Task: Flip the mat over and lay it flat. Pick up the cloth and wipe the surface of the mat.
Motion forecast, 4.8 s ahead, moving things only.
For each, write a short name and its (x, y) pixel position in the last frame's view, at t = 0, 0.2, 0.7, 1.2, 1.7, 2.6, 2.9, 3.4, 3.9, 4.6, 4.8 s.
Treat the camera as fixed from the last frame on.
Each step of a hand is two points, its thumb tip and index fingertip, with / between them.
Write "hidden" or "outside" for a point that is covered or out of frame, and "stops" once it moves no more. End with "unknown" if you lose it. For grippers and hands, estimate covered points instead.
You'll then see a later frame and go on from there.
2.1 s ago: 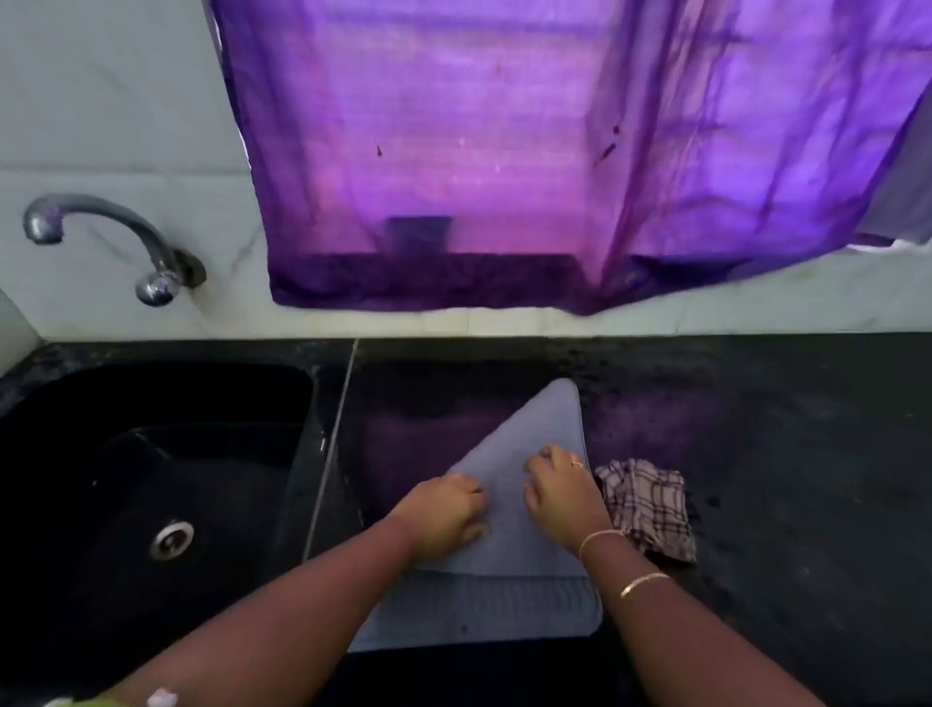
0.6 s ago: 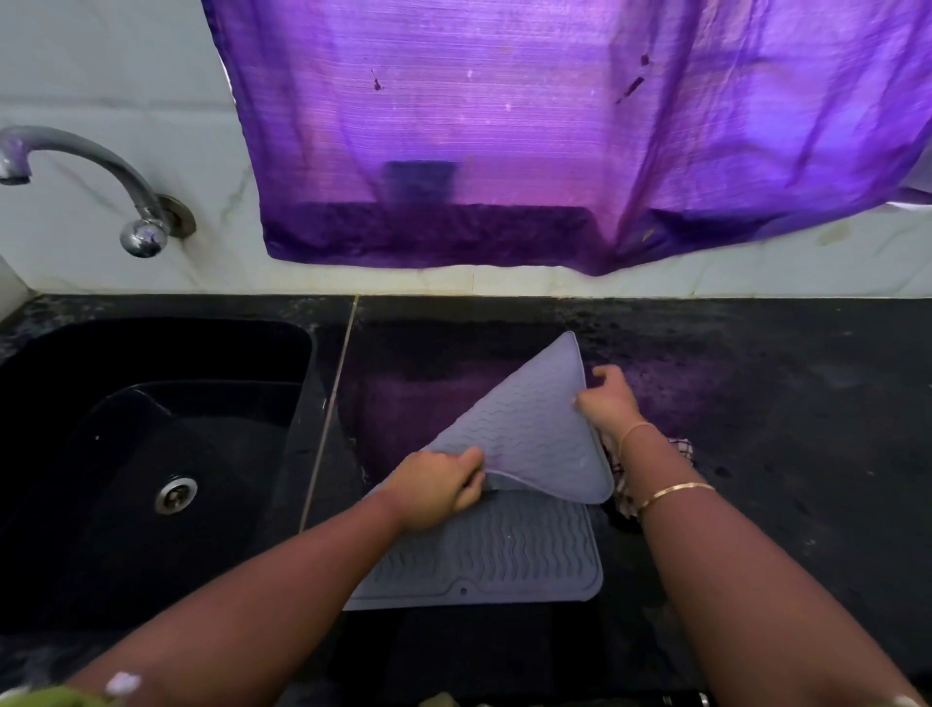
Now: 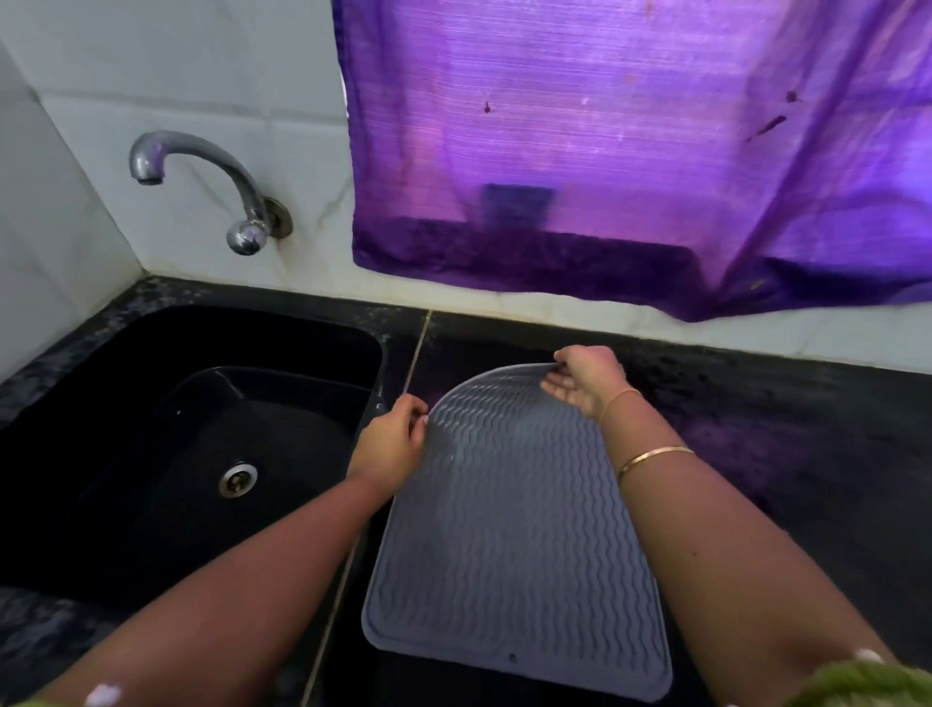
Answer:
checked cloth: (753, 560) (753, 560) (753, 560) (734, 563) (737, 576) (527, 467) (505, 466) (512, 387) (471, 373) (453, 359) (439, 363)
left hand: (423, 415)/(424, 409) (415, 431)/(410, 400) (440, 450)/(447, 439) (517, 482)/(526, 473) (518, 495)/(525, 484) (509, 442)/(499, 430) (495, 436)/(496, 417) (426, 424)/(426, 404) (430, 460)/(435, 388) stops
right hand: (553, 360)/(551, 355) (518, 360)/(519, 355) (515, 391)/(511, 378) (700, 481)/(720, 470) (694, 518)/(715, 511) (553, 436)/(535, 418) (512, 428)/(495, 425) (507, 382)/(511, 371) (463, 389)/(455, 361) (448, 388)/(433, 364) (455, 377)/(435, 365)

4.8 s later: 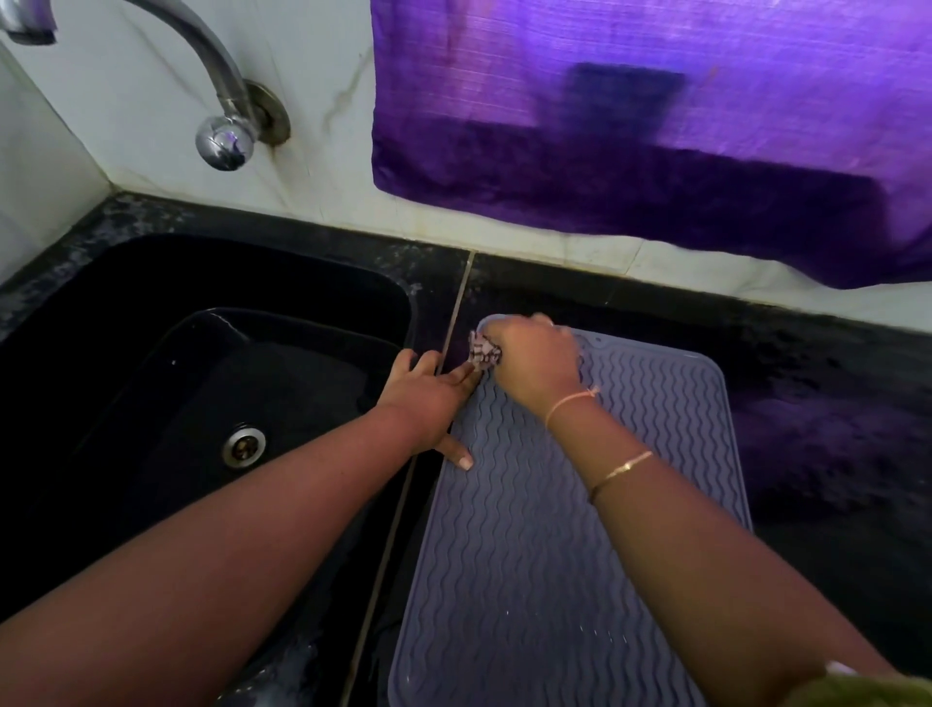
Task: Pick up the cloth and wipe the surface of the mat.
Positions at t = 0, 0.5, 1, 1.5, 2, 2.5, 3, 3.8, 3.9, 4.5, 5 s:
checked cloth: (495, 347) (603, 347) (510, 387) (513, 354) (517, 350) (475, 470) (503, 388) (553, 322) (540, 329) (522, 437) (516, 395)
left hand: (477, 464)/(481, 360) (476, 466)/(482, 359) (477, 466)/(479, 366) (437, 344)/(485, 307) (441, 329)/(491, 313) (468, 357)/(492, 312) (443, 373)/(484, 362) (464, 419)/(480, 344) (465, 421)/(479, 339) (463, 421)/(481, 332) (463, 421)/(480, 330)
right hand: (508, 354)/(481, 335) (586, 366)/(588, 332) (510, 414)/(483, 377) (505, 382)/(484, 344) (513, 389)/(506, 343) (463, 494)/(450, 444) (505, 409)/(485, 371) (559, 327)/(535, 305) (549, 335)/(525, 312) (537, 446)/(502, 428) (520, 419)/(493, 391)

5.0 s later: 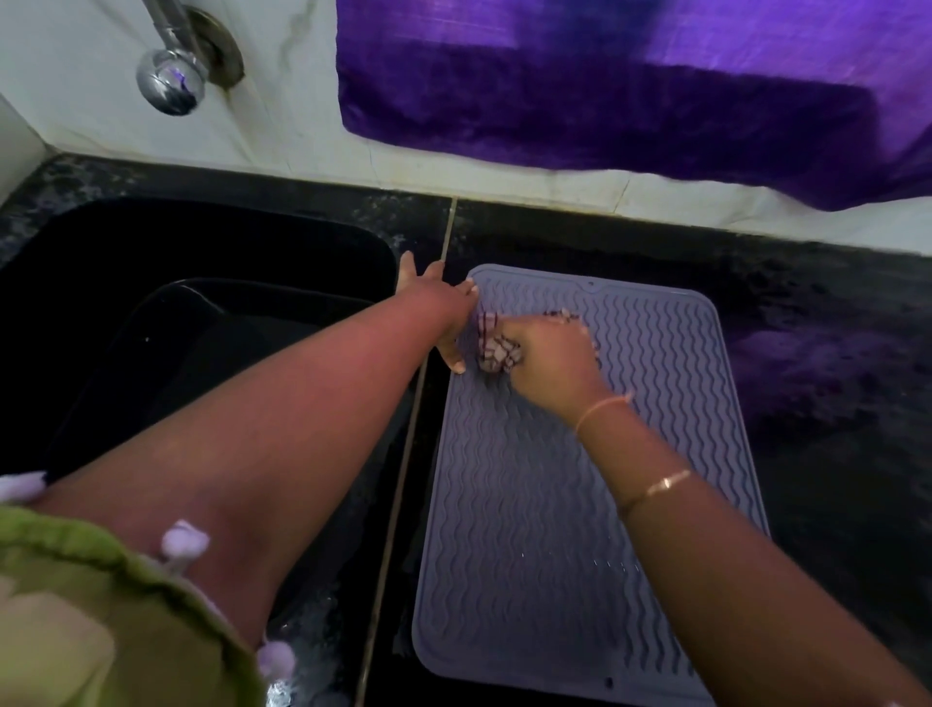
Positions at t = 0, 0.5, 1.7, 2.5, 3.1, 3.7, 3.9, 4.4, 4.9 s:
checked cloth: (513, 341) (551, 315) (582, 296) (524, 323) (501, 320) (467, 456) (501, 346) (462, 500) (504, 383)
left hand: (461, 372)/(470, 279) (463, 370)/(469, 282) (459, 364)/(465, 287) (465, 369)/(472, 279) (452, 377)/(477, 277) (452, 377)/(474, 276) (453, 380)/(474, 277) (457, 379)/(476, 278) (450, 411)/(482, 380)
right hand: (519, 365)/(489, 339) (563, 329)/(540, 288) (579, 313)/(571, 278) (519, 351)/(489, 323) (504, 336)/(490, 299) (490, 465)/(464, 459) (508, 356)/(490, 344) (461, 505)/(467, 516) (493, 387)/(500, 383)

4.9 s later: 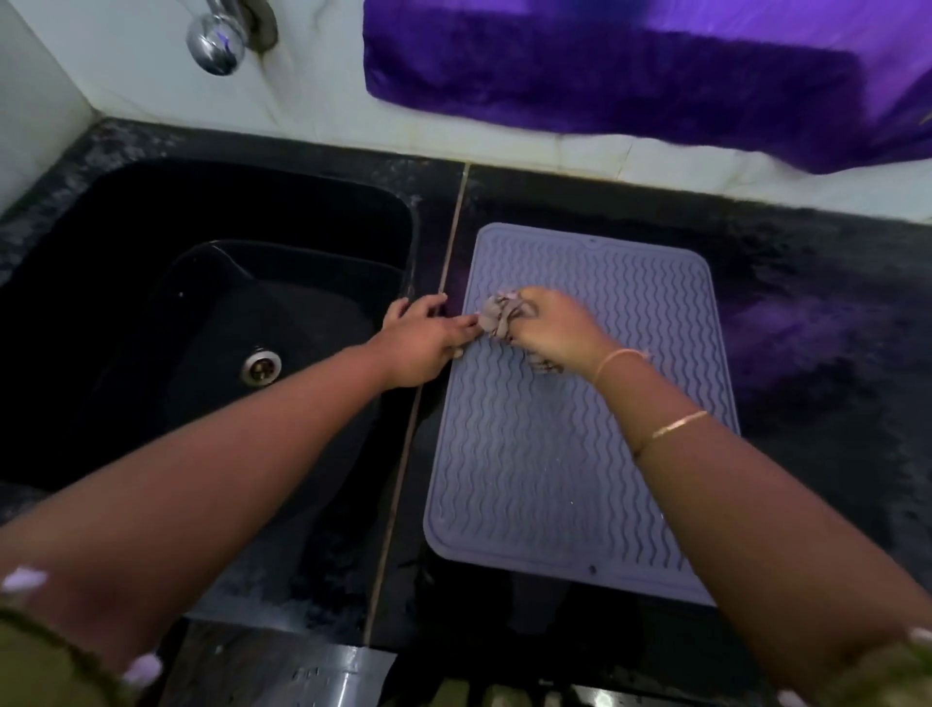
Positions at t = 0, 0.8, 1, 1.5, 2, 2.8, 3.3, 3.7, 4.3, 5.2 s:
checked cloth: (510, 321) (517, 333) (504, 342) (500, 436) (477, 388) (521, 367) (501, 383) (521, 420) (476, 420) (494, 388)
left hand: (460, 347)/(490, 322) (459, 344)/(482, 315) (460, 344)/(479, 314) (455, 346)/(480, 318) (445, 339)/(480, 320) (460, 390)/(470, 326) (454, 403)/(467, 325) (457, 403)/(468, 338) (445, 411)/(457, 355) (438, 431)/(449, 379)
right hand: (499, 323)/(506, 322) (506, 342)/(508, 342) (505, 357)/(500, 354) (510, 442)/(507, 452) (481, 407)/(484, 406) (522, 328)/(545, 294) (520, 420)/(499, 370) (540, 440)/(502, 399) (491, 442)/(462, 390) (487, 406)/(475, 363)

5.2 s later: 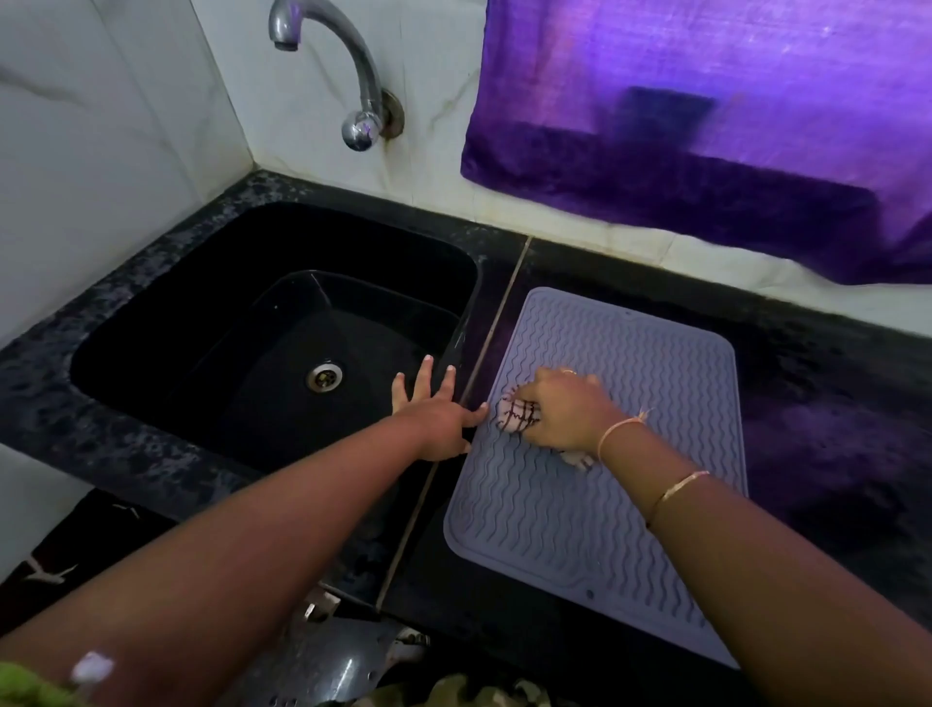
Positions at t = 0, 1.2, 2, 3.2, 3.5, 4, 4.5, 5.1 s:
checked cloth: (524, 415) (505, 436) (506, 445) (491, 511) (518, 438) (522, 482) (548, 457) (634, 295)
left hand: (470, 443)/(486, 403) (467, 454)/(483, 401) (464, 454)/(483, 397) (459, 454)/(480, 397) (463, 457)/(484, 401) (460, 456)/(483, 402) (477, 426)/(498, 393) (491, 439)/(535, 367)
right hand: (516, 428)/(511, 393) (497, 463)/(487, 436) (498, 469)/(483, 434) (482, 516)/(474, 513) (518, 435)/(512, 430) (493, 525)/(476, 515) (541, 453)/(530, 456) (628, 274)/(621, 272)

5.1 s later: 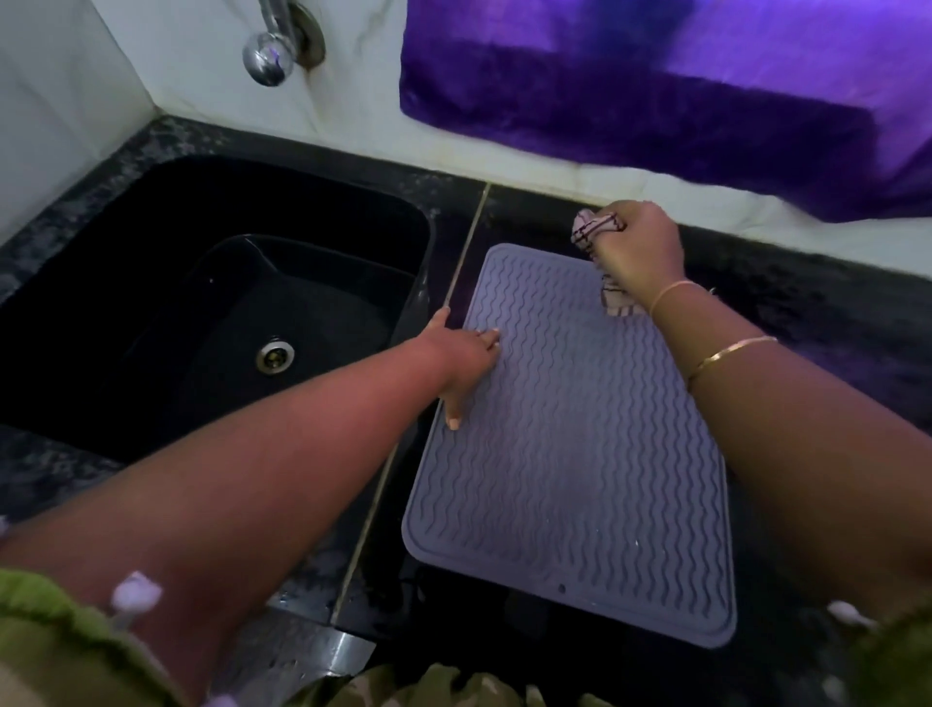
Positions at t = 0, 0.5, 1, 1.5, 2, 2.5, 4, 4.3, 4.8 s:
checked cloth: (603, 251) (536, 277) (502, 379) (482, 485) (489, 432) (470, 554) (554, 269) (539, 307) (512, 459)
left hand: (452, 424)/(498, 337) (457, 425)/(491, 326) (459, 426)/(494, 329) (457, 422)/(490, 345) (439, 484)/(471, 393) (441, 483)/(472, 391) (466, 420)/(500, 324) stops
right hand: (595, 227)/(589, 224) (542, 297)/(537, 262) (513, 399)/(495, 369) (494, 504)/(464, 475) (492, 441)/(495, 440) (483, 548)/(481, 554) (544, 296)/(559, 258) (551, 336)/(543, 295) (539, 490)/(511, 448)

